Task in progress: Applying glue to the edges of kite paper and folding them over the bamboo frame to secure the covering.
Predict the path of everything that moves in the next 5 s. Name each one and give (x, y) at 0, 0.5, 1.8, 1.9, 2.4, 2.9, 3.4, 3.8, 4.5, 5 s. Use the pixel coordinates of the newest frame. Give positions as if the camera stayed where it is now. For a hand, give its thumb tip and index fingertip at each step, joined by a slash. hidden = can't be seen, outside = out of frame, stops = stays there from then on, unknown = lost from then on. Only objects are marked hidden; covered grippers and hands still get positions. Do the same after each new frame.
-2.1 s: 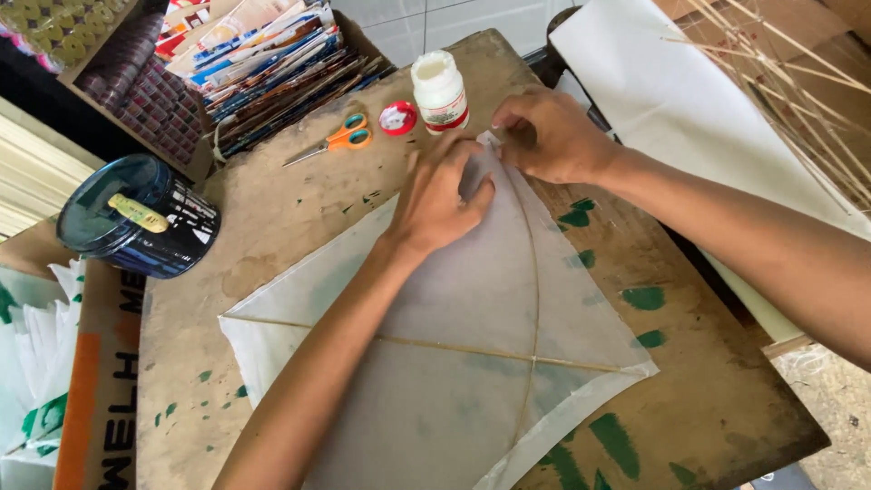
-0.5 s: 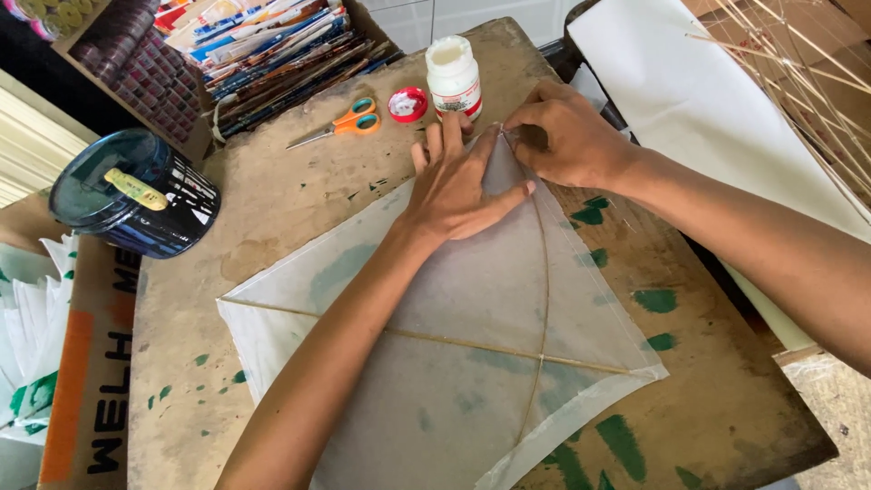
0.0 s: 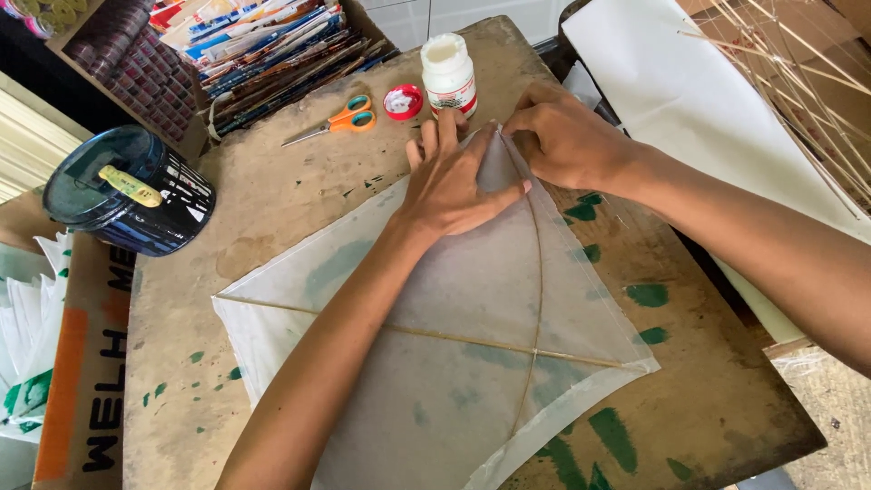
left hand: (528, 186)/(494, 131) (498, 172)/(493, 129) (491, 170)/(493, 137) (490, 169)/(492, 131) (472, 103)/(420, 66) (470, 90)/(427, 68) (451, 128)/(467, 103) (485, 167)/(507, 153) (479, 171)/(508, 151) (477, 172)/(506, 151)
right hand: (520, 134)/(501, 139) (531, 148)/(515, 162) (569, 150)/(525, 164) (577, 140)/(523, 141) (469, 80)/(457, 31) (463, 74)/(455, 48) (532, 134)/(513, 111) (543, 162)/(525, 153) (544, 169)/(515, 159) (570, 191)/(538, 196)

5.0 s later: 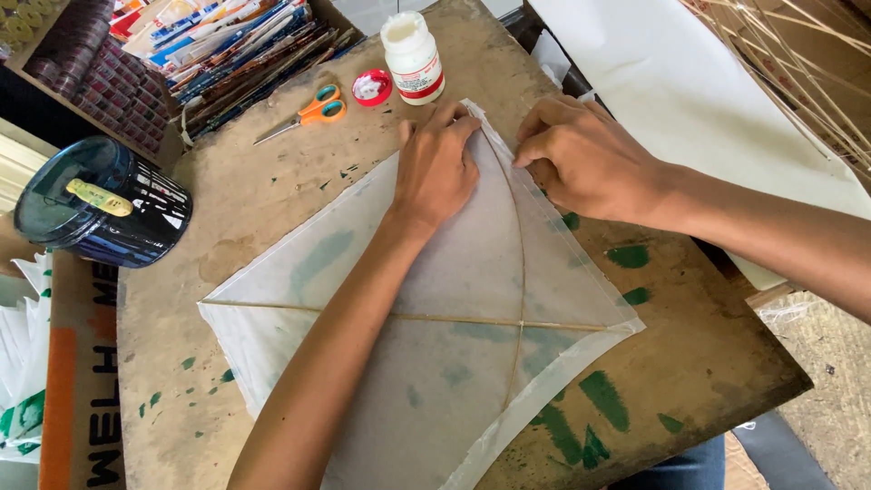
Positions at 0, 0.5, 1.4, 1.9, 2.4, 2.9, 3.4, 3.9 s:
left hand: (452, 151)/(479, 127) (434, 138)/(456, 121) (437, 62)/(391, 66) (478, 158)/(488, 148) (495, 178)/(498, 156) stops
right hand: (544, 161)/(513, 169) (506, 93)/(489, 76) (432, 57)/(419, 22) (534, 175)/(517, 155) (527, 190)/(518, 163) (526, 191)/(518, 167) (541, 208)/(533, 195) (569, 221)/(557, 212)

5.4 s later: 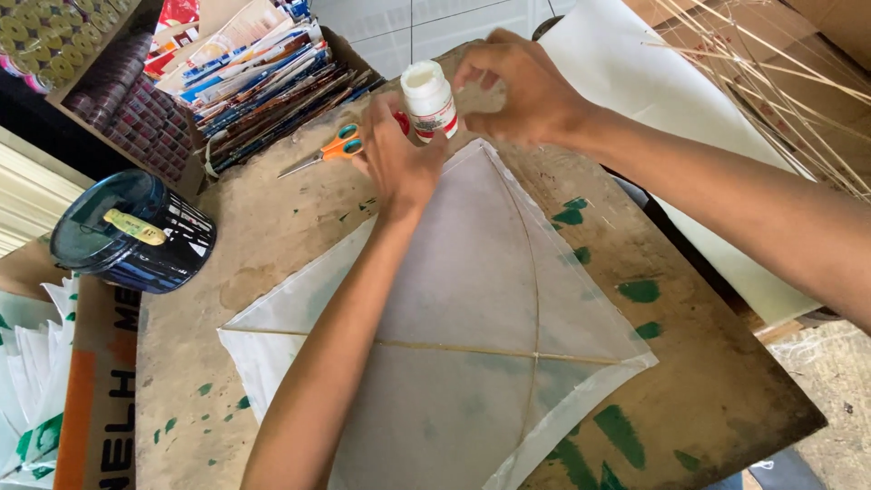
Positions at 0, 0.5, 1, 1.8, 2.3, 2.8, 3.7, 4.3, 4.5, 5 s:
left hand: (438, 135)/(405, 106) (499, 207)/(512, 199) (505, 218)/(520, 206) (522, 225)/(523, 210) (524, 225)/(523, 211) (524, 224)/(523, 210) (454, 106)/(403, 94) (445, 119)/(404, 105) (449, 158)/(452, 131) (514, 229)/(532, 220)
right hand: (467, 127)/(457, 94) (563, 224)/(541, 210) (571, 224)/(543, 214) (571, 227)/(545, 214) (593, 252)/(560, 247) (605, 263)/(574, 264) (452, 90)/(432, 62) (463, 102)/(447, 71) (498, 140)/(482, 109) (583, 233)/(556, 226)

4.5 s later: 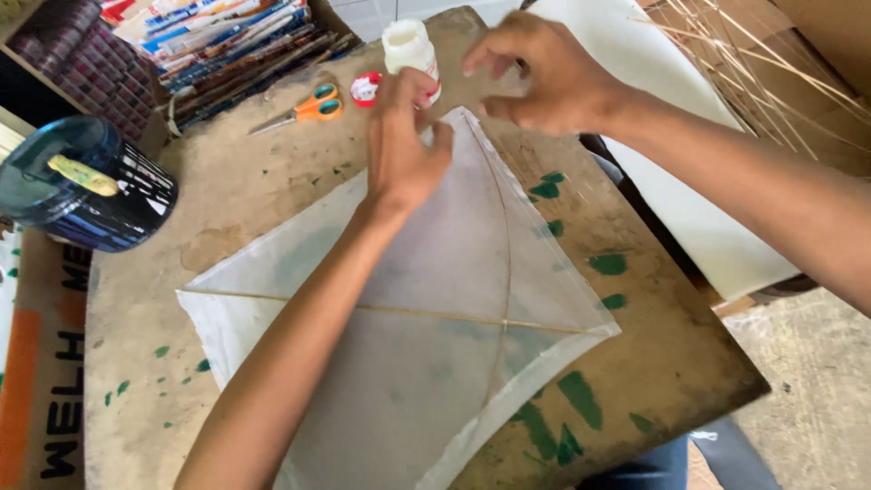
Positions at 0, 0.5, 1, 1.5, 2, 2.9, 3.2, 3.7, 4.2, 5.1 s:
left hand: (431, 125)/(435, 96) (494, 202)/(512, 194) (486, 206)/(507, 201) (486, 210)/(509, 201) (485, 210)/(508, 204) (484, 210)/(510, 201) (486, 209)/(510, 201) (486, 209)/(510, 201) (486, 210)/(509, 201) (429, 110)/(435, 109)
right hand: (483, 110)/(467, 75) (562, 208)/(535, 200) (580, 208)/(536, 205) (585, 213)/(537, 204) (590, 215)/(534, 213) (581, 214)/(535, 209) (588, 230)/(546, 238) (598, 217)/(550, 229) (594, 227)/(545, 238) (505, 78)/(486, 57)

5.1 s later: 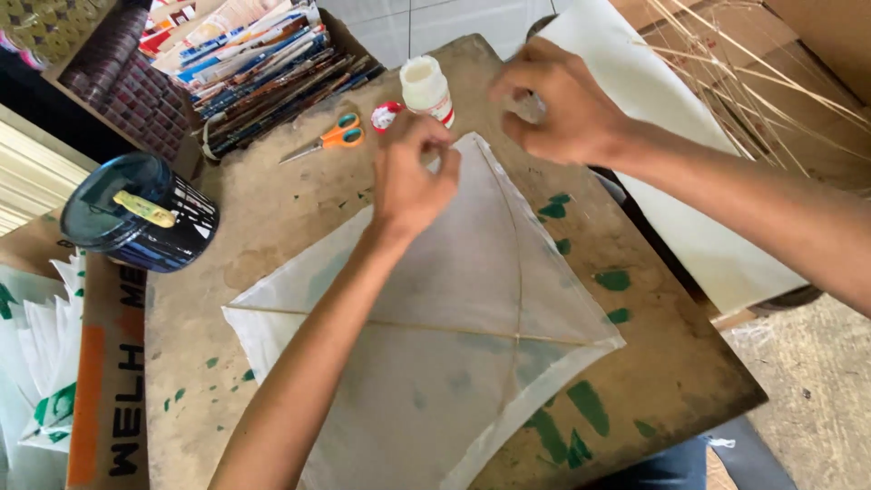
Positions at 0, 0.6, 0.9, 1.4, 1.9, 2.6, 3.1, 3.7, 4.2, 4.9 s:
left hand: (442, 147)/(447, 147) (443, 104)/(392, 76) (445, 103)/(391, 79) (428, 138)/(410, 106) (436, 112)/(389, 90) (432, 114)/(388, 92) (466, 199)/(486, 198) (518, 258)/(541, 261) stops
right hand: (510, 115)/(493, 98) (436, 91)/(426, 66) (436, 86)/(435, 71) (466, 103)/(451, 69) (445, 85)/(436, 74) (442, 80)/(432, 68) (504, 157)/(493, 124) (603, 258)/(565, 265) (606, 264)/(567, 266) (624, 291)/(577, 308)

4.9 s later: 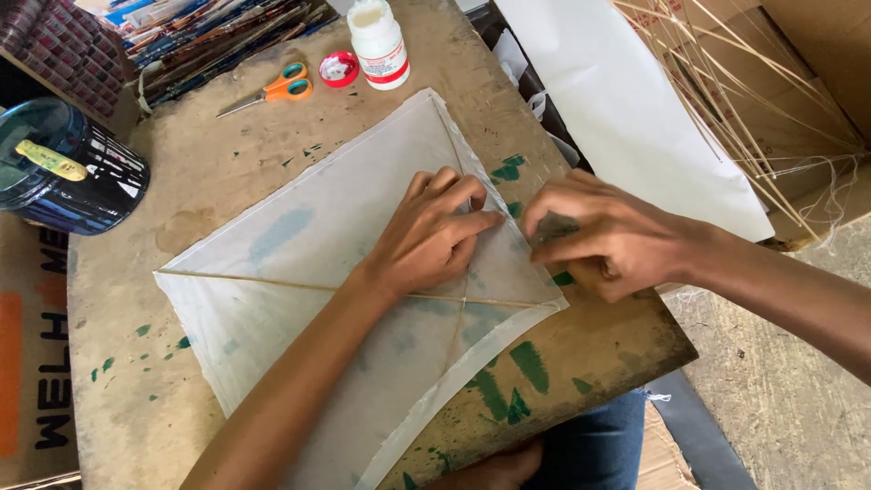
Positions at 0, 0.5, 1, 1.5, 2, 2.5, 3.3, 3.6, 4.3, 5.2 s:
left hand: (468, 220)/(497, 224) (469, 221)/(493, 227) (459, 219)/(501, 216) (395, 50)/(347, 23) (394, 45)/(338, 18) (413, 116)/(412, 99) (499, 254)/(506, 250) (504, 260)/(512, 258) (497, 262)/(511, 253) (490, 266)/(515, 252)
right hand: (575, 254)/(528, 270) (565, 241)/(523, 249) (570, 198)/(522, 202) (401, 32)/outside (393, 33)/(382, 11) (457, 113)/(447, 91) (568, 259)/(534, 254) (577, 273)/(534, 262) stops

